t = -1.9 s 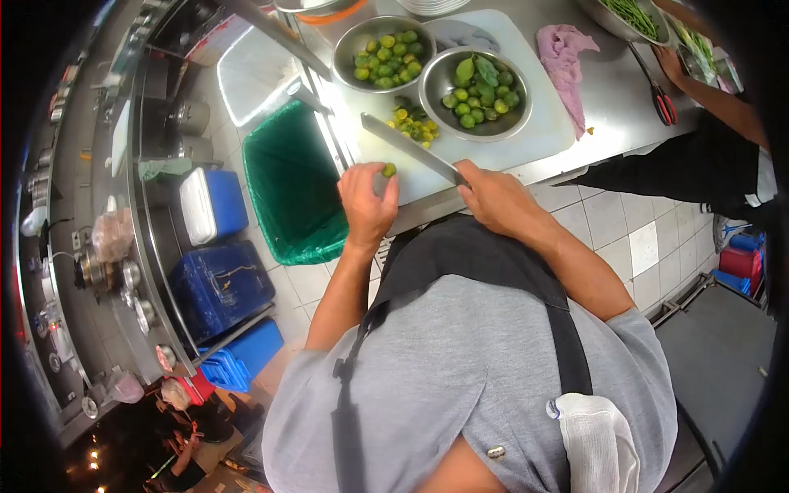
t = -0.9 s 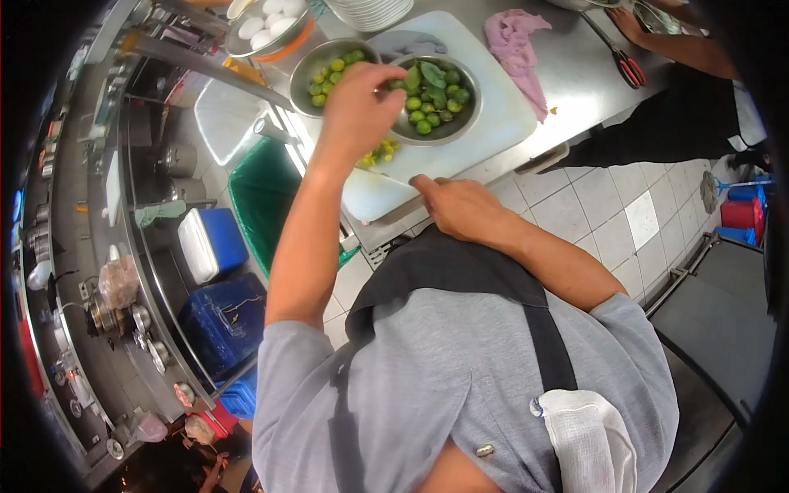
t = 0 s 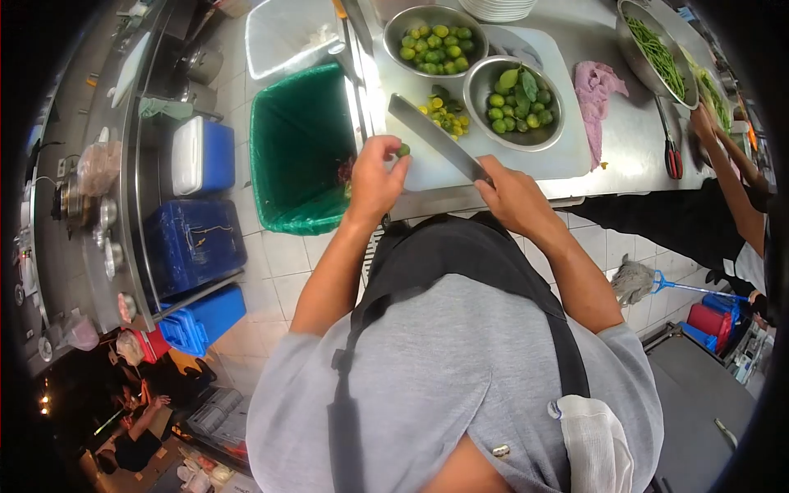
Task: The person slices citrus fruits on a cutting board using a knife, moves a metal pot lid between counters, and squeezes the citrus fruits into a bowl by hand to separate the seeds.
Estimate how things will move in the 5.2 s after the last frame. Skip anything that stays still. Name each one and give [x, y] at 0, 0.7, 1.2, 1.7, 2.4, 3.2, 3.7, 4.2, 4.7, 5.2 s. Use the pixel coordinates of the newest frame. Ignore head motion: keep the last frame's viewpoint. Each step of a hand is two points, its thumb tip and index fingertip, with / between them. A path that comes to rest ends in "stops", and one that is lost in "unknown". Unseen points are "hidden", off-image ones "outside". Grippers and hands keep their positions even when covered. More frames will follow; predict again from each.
large kitchen knife: [452, 150] [456, 161] [453, 166] [456, 157] [460, 161] [456, 146] [454, 146] [454, 147] [466, 167] [444, 153]
left hand: [408, 158]/[398, 145] [407, 150]/[402, 142] [406, 148]/[400, 139] [375, 103]/[363, 101] [508, 128]/[505, 116] [410, 148]/[407, 141] [403, 154]/[396, 141] [417, 152]/[411, 140] [419, 149]/[411, 140] [409, 147]/[402, 138]
right hand: [481, 184]/[483, 167] [489, 201]/[491, 182] [489, 205]/[491, 188] [487, 192]/[489, 180] [486, 198]/[483, 181] [485, 179]/[487, 164] [484, 180]/[487, 165] [484, 182]/[486, 167] [499, 208]/[503, 190] [477, 185]/[479, 171]

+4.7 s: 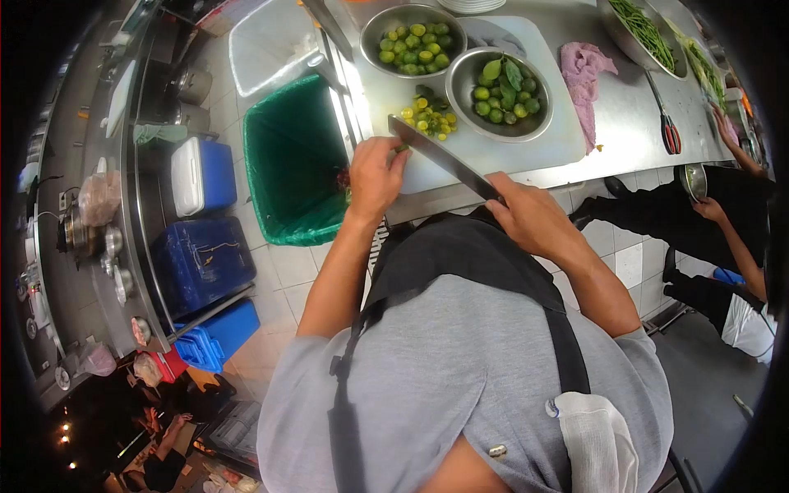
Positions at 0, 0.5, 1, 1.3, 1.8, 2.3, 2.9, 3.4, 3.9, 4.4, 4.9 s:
large kitchen knife: [455, 166] [432, 154] [435, 158] [445, 161] [437, 163] [444, 140] [448, 157] [446, 167] [430, 150] [441, 152] [440, 154]
small green citrus fruit: hidden hidden hidden hidden [367, 122] [390, 148] [392, 151] [391, 149] [391, 153] hidden hidden
left hand: [407, 152]/[399, 144] [397, 151]/[389, 143] [455, 48]/[448, 39] [487, 109]/[489, 97] [368, 132]/[374, 112] [390, 156]/[382, 142] [397, 157]/[392, 149] [397, 155]/[387, 145] [394, 155]/[385, 148] [435, 43]/[430, 33] [498, 104]/[505, 90]
right hand: [492, 205]/[494, 186] [469, 183]/[469, 168] [473, 192]/[471, 179] [481, 198]/[473, 178] [477, 191]/[472, 173] [478, 179]/[478, 156] [479, 190]/[480, 170] [484, 204]/[482, 182] [463, 178]/[465, 163] [475, 184]/[476, 171] [473, 188]/[471, 172]

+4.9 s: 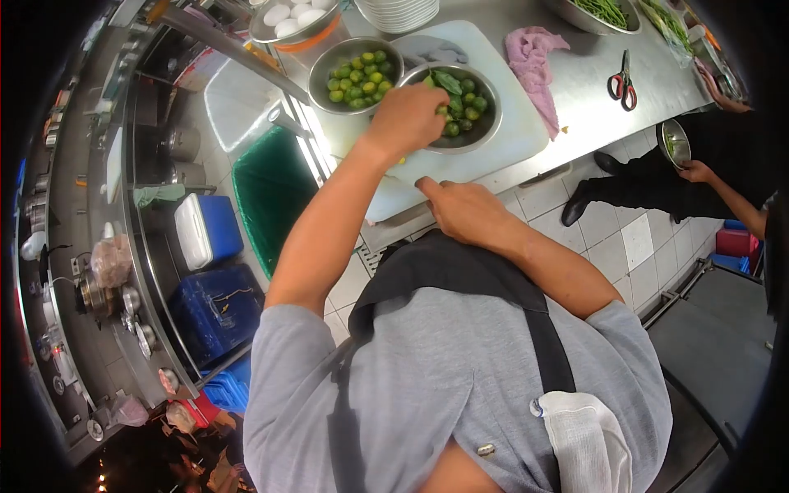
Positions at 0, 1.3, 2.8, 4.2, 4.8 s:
large kitchen knife: [396, 179] [410, 189] [398, 182] [398, 172] [406, 181]
small green citrus fruit: [441, 110] [361, 180] hidden hidden hidden
left hand: [440, 116]/[445, 101] [363, 183]/[356, 176] [427, 103]/[424, 90] [367, 194]/[361, 183] [368, 187]/[361, 182]
right hand: [433, 203]/[429, 188] [448, 214]/[446, 195] [444, 208]/[436, 195] [434, 198]/[432, 180] [441, 207]/[441, 190]

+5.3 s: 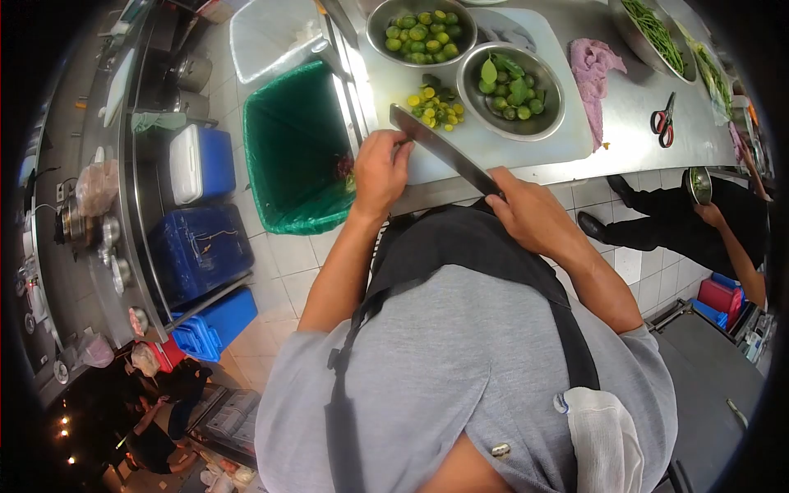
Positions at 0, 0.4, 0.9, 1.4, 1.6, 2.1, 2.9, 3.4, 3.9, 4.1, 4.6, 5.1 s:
large kitchen knife: [459, 160] [447, 143] [454, 145] [450, 147] [452, 149] [452, 141] [457, 145] [467, 159] [453, 144] [449, 145] [460, 151] [458, 152]
small green citrus fruit: [403, 141] [388, 134] hidden hidden hidden hidden hidden hidden hidden hidden hidden hidden
small green citrus fruit: hidden hidden hidden [509, 86] [497, 89] [411, 124] [410, 139] [409, 137] [379, 118] [384, 31] hidden hidden
left hand: [410, 146]/[402, 138] [389, 137]/[381, 133] [473, 53]/[472, 44] [505, 96]/[517, 79] [495, 103]/[501, 75] [420, 136]/[423, 110] [414, 145]/[408, 132] [412, 144]/[406, 130] [385, 120]/[370, 116] [389, 34]/[375, 27] [502, 112]/[506, 103] [465, 97]/[464, 77]
right hand: [492, 198]/[494, 181] [482, 177]/[484, 162] [489, 185]/[489, 170] [486, 186]/[483, 170] [486, 185]/[481, 167] [483, 173]/[485, 158] [485, 180]/[489, 162] [504, 200]/[506, 181] [488, 178]/[489, 164] [487, 183]/[489, 170] [494, 192]/[488, 174] [486, 186]/[486, 169]

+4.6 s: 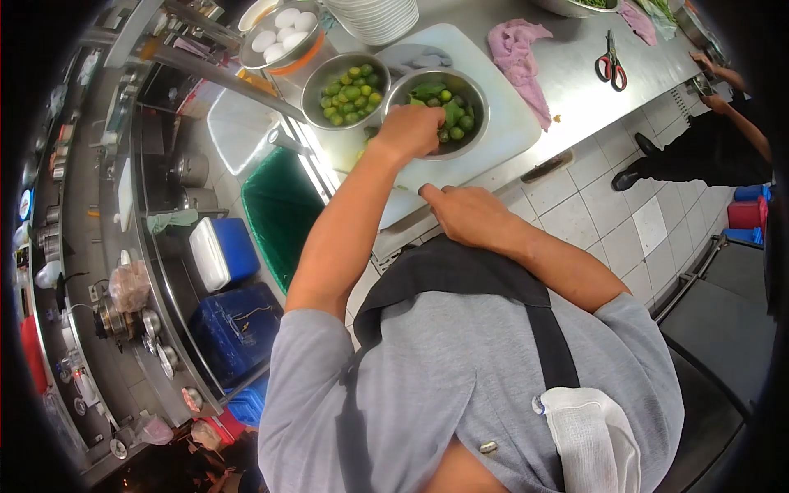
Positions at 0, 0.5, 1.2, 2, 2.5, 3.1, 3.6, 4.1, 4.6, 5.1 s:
large kitchen knife: [403, 187] [402, 188] [389, 182] [396, 185] [400, 189] [400, 191] [393, 177] [393, 174] [395, 175] [398, 179]
small green citrus fruit: hidden [373, 134] [357, 193] [333, 190] hidden hidden hidden hidden hidden hidden
small green citrus fruit: hidden hidden hidden hidden hidden [357, 109] [305, 206] [329, 200] [326, 204] [359, 192]
left hand: [435, 135]/[437, 125] [379, 143]/[372, 126] [361, 198]/[355, 191] [334, 193]/[329, 191] [410, 115]/[408, 106] [358, 123]/[351, 90] [300, 220]/[293, 197] [321, 212]/[317, 191] [310, 212]/[313, 194] [362, 199]/[354, 190]
right hand: [446, 211]/[435, 197] [436, 209]/[432, 193] [430, 206]/[427, 188] [436, 205]/[434, 190] [446, 212]/[441, 200] [445, 214]/[438, 201] [435, 196]/[431, 179] [435, 197]/[435, 182] stops

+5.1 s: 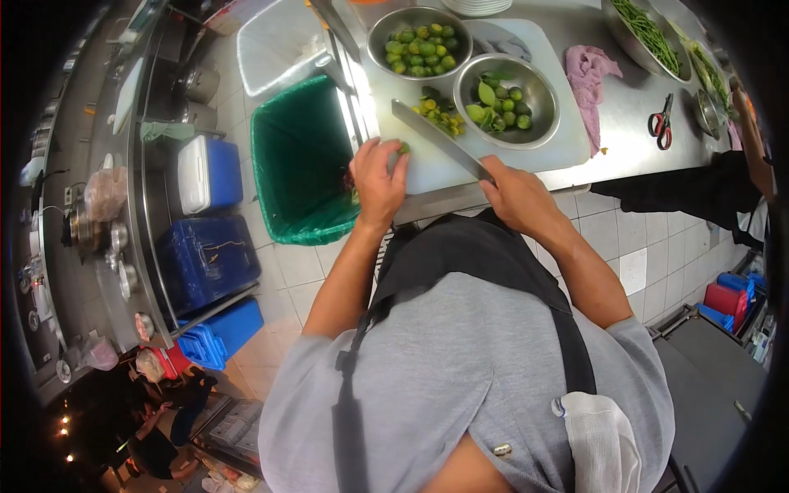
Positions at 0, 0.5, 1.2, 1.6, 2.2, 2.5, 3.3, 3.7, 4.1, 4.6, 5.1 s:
large kitchen knife: [454, 150] [456, 169] [450, 157] [454, 162] [464, 172] [457, 168] [450, 155] [450, 152] [450, 161] [423, 152] [449, 151]
small green citrus fruit: [402, 149] [398, 148] [397, 153] [397, 43] hidden hidden hidden hidden hidden hidden hidden
small green citrus fruit: hidden hidden hidden hidden hidden [481, 67] [396, 157] [397, 146] [396, 148] [396, 151] [391, 42]
left hand: [403, 157]/[398, 145] [403, 154]/[399, 144] [393, 160]/[387, 152] [395, 46]/[385, 41] [524, 121]/[531, 109] [482, 79]/[492, 59] [403, 159]/[397, 150] [401, 151]/[395, 145] [398, 155]/[393, 145] [397, 156]/[393, 146] [393, 44]/[383, 37]
right hand: [487, 184]/[489, 169] [493, 206]/[494, 189] [482, 189]/[486, 174] [488, 199]/[491, 185] [492, 204]/[488, 188] [495, 204]/[489, 189] [484, 189]/[485, 173] [486, 189]/[488, 171] [486, 198]/[487, 179] [461, 182]/[464, 168] [484, 187]/[487, 174]

